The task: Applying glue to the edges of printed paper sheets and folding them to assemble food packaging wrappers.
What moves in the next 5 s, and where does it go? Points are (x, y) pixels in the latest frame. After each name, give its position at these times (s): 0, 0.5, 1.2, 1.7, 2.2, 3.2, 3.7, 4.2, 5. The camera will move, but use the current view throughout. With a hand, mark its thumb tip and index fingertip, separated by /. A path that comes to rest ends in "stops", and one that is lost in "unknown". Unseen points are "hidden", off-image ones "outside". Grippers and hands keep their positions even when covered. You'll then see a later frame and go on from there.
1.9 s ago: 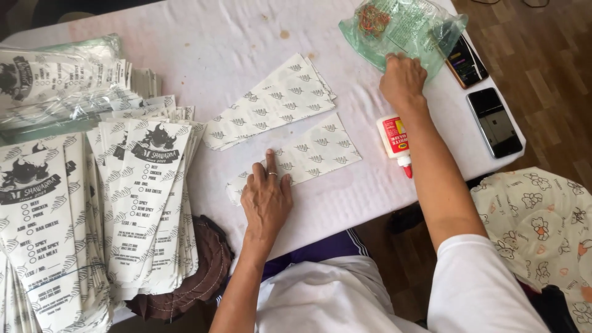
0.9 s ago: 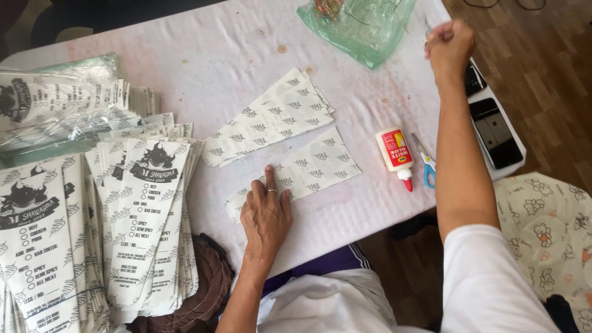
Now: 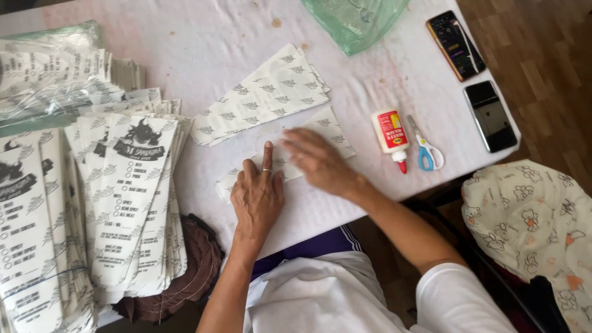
white glue bottle with red cap: (391, 135) (391, 135) (391, 135) (391, 135) (391, 135) (391, 135) (387, 140) (352, 153) (333, 161)
blue rubber band: (389, 15) (367, 18) (367, 18) (367, 18) (367, 18) hidden hidden hidden hidden
printed paper shawarma wrapper: (289, 154) (285, 159) (299, 160) (297, 157) (303, 182) (118, 208) stops
printed paper shawarma wrapper: (264, 95) (264, 95) (264, 95) (264, 95) (264, 95) (282, 160) (284, 157) (285, 155) (275, 152)
left hand: (278, 171)/(264, 145) (240, 193)/(223, 175) (285, 190)/(284, 165) (283, 184)/(284, 173) (318, 229)/(293, 196) (231, 194)/(230, 186) (256, 195)/(255, 185) (237, 175)/(236, 178) (234, 169)/(234, 169)
right hand: (290, 155)/(280, 146) (325, 155)/(325, 122) (437, 52)/(450, 38) (425, 42)/(441, 25) (397, 57)/(413, 29) (332, 151)/(330, 149) (379, 137)/(392, 123) (348, 159)/(364, 141) (333, 162)/(348, 146)

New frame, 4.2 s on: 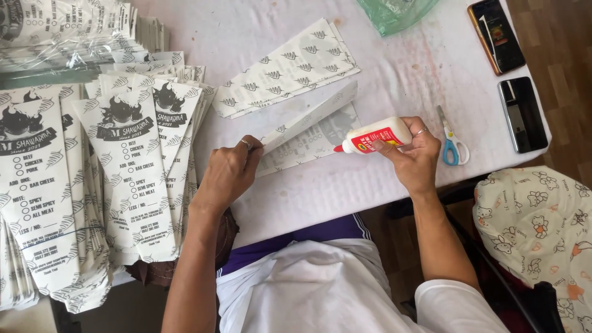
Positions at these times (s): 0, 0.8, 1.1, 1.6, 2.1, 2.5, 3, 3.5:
white glue bottle with red cap: (377, 138) (357, 143) (291, 159) (410, 122) stops
printed paper shawarma wrapper: (305, 134) (295, 130) (300, 123) (306, 135) (301, 137) stops
left hand: (257, 149)/(255, 152) (253, 143)/(253, 143) (254, 143)/(255, 141) (271, 167)/(270, 169) (273, 171)/(274, 169) (273, 173)/(275, 169) (268, 183)/(267, 177) (272, 160)/(261, 146)
right hand: (372, 143)/(391, 127) (356, 145)/(373, 130) (286, 166)/(299, 147) (412, 105)/(432, 97) (352, 143)/(344, 144) (349, 142)/(346, 142) (325, 151)/(323, 105) (330, 156)/(330, 99)

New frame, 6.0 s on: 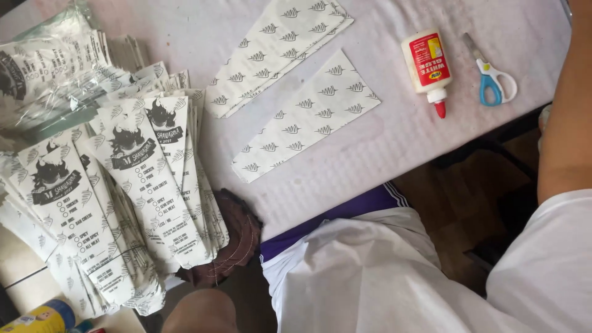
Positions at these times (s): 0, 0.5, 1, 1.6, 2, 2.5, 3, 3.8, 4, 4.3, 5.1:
white glue bottle with red cap: (428, 68) (428, 68) (428, 68) (428, 68) (428, 68) (433, 62) (442, 74) (416, 94) (380, 106) (440, 78) (328, 134)
printed paper shawarma wrapper: (310, 116) (316, 108) (316, 109) (342, 142) (210, 156) (161, 182) stops
printed paper shawarma wrapper: (275, 46) (275, 46) (275, 46) (273, 42) (298, 79) (308, 113) (312, 109) (319, 104) (316, 106) (318, 102) (308, 100)

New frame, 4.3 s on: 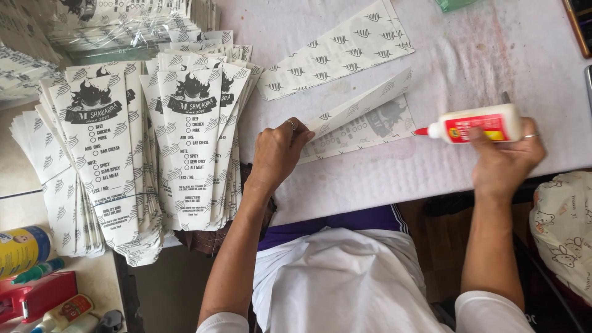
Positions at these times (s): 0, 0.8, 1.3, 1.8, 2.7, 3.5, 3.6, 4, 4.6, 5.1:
white glue bottle with red cap: (475, 127) (365, 146) (393, 120) (465, 109) stops
printed paper shawarma wrapper: (356, 117) (347, 114) (352, 111) (346, 127) (348, 128) (344, 129) (343, 129) (344, 129) (344, 127) (347, 142)
left hand: (309, 134)/(301, 140) (304, 125)/(300, 127) (310, 135)/(305, 139) (303, 164)/(303, 158) (296, 172)/(304, 159) (340, 156)/(330, 152) (344, 140)/(336, 131) (300, 158)/(274, 141) (317, 156)/(295, 132) (345, 191)/(348, 153)
right hand: (465, 128)/(495, 129) (360, 152)/(381, 139) (395, 122)/(422, 106) (408, 130)/(407, 129) (397, 135)/(398, 138) (358, 148)/(351, 123) (358, 150)/(349, 115) (372, 153)/(387, 82) (376, 126)/(400, 78) (396, 133)/(429, 92)

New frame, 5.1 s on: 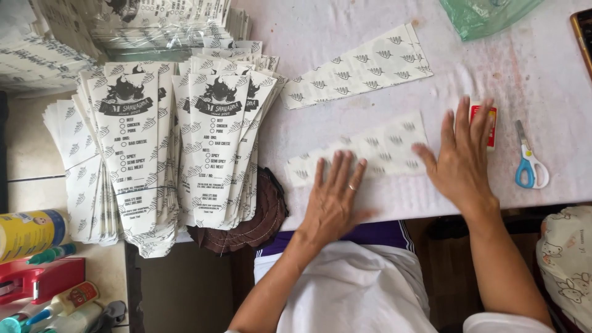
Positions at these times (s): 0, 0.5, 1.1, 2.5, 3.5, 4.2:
white glue bottle with red cap: (483, 125) (483, 125) (480, 130) (473, 129) stops
printed paper shawarma wrapper: (363, 153) (221, 138) (211, 147) stops
printed paper shawarma wrapper: (363, 69) (363, 70) (366, 123) (369, 118) (367, 124) (367, 123)
left hand: (357, 200)/(363, 163) (211, 159)/(193, 154) (327, 155)/(325, 135) (315, 132)/(309, 140) (332, 168)/(336, 139) (342, 181)/(332, 144)
right hand: (412, 147)/(446, 111) (390, 92)/(377, 84) (467, 135)/(518, 106) (462, 130)/(489, 127) (479, 119)/(499, 105) (419, 150)/(444, 117)

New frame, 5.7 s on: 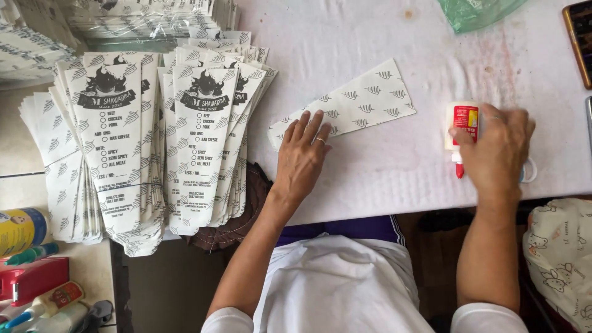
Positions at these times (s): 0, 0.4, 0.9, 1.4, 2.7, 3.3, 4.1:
white glue bottle with red cap: (462, 130) (477, 129) (455, 119) (398, 128) (321, 142) (468, 122) (468, 120)
printed paper shawarma wrapper: (350, 105) (350, 111) (350, 110) (353, 106) (355, 104) (344, 112) (340, 116)
left hand: (326, 144)/(325, 127) (322, 143)/(319, 133) (316, 132)/(311, 142) (309, 121)/(305, 125) (307, 113)/(305, 114) (307, 151)/(312, 141) (282, 162)/(288, 151)
right hand: (450, 127)/(475, 107) (464, 134)/(480, 125) (458, 126)/(479, 116) (395, 133)/(419, 120) (319, 147)/(336, 130) (477, 110)/(485, 97) (390, 127)/(386, 124)

